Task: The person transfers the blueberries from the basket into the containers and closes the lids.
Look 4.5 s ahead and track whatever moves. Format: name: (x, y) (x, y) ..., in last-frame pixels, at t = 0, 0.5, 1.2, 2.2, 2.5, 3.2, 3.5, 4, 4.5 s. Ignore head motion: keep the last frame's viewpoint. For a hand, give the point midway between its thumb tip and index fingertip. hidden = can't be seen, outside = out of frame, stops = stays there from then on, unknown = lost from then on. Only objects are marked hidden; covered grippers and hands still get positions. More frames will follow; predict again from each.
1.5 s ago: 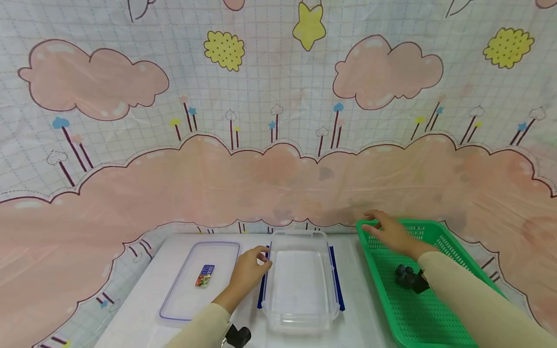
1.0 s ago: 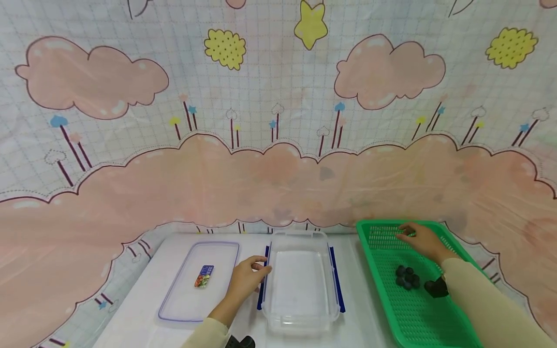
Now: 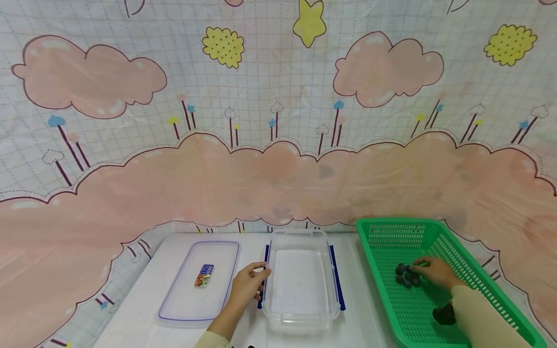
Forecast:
dark blueberry: (410, 268) (410, 268) (410, 268) (410, 267) (411, 266) (412, 260) (406, 254) (396, 252) (389, 254)
right hand: (405, 265) (402, 267) (401, 266) (404, 264) (405, 263) (405, 255) (399, 250) (388, 248) (381, 251)

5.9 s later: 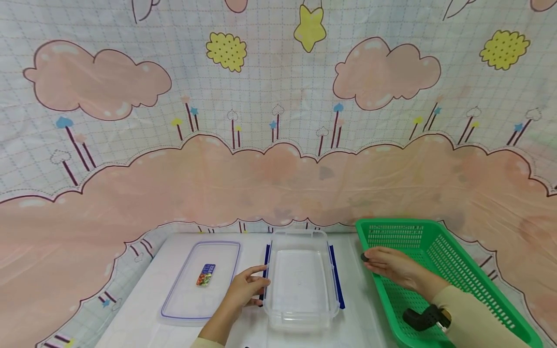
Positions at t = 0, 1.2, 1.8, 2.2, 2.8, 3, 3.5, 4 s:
dark blueberry: (365, 257) (325, 257) (311, 249) (301, 250) (289, 264) (286, 266) (278, 259) (278, 259)
right hand: (358, 254) (318, 255) (305, 246) (294, 248) (281, 261) (279, 264) (281, 258) (334, 220)

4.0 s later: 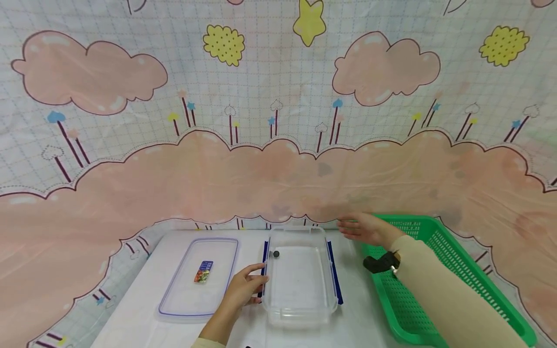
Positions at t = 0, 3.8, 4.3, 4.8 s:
dark blueberry: hidden (408, 261) (399, 259) (390, 257)
right hand: (333, 218) (398, 256) unknown

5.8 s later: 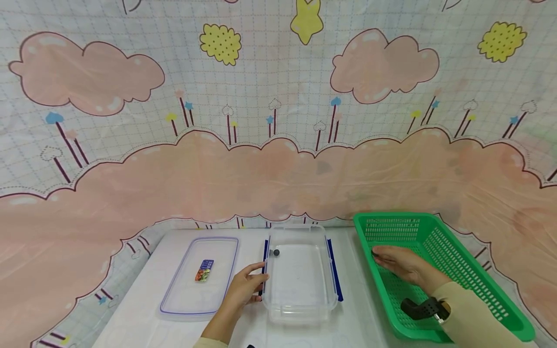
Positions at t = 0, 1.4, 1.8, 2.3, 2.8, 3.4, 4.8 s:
dark blueberry: (373, 251) (351, 243) (343, 244) (334, 247) (322, 249) (312, 248) (285, 263)
right hand: (367, 251) (344, 243) (337, 243) (327, 246) (315, 248) (306, 245) (277, 259)

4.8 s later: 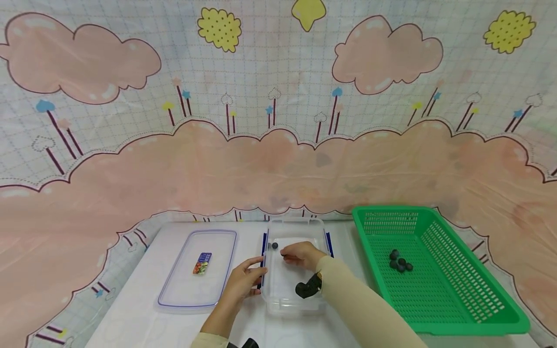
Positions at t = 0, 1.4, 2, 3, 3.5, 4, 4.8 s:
right hand: (275, 252) (351, 208) (400, 236) (391, 249) stops

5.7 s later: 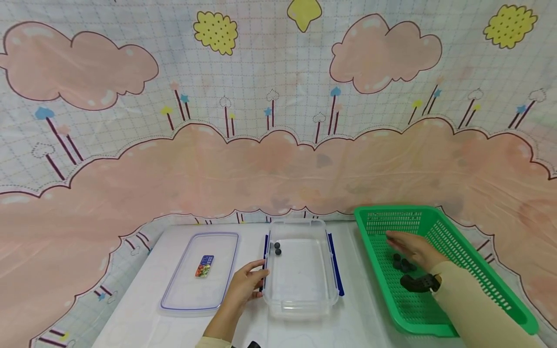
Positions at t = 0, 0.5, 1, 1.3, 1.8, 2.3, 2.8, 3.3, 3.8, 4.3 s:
dark blueberry: (389, 236) (380, 238) (375, 239) (373, 241) (369, 239) (363, 234) (346, 237) (331, 237) (318, 240) (306, 241)
right hand: (381, 234) (372, 236) (369, 238) (368, 239) (362, 237) (357, 234) (342, 235) (325, 235) (313, 238) (301, 240)

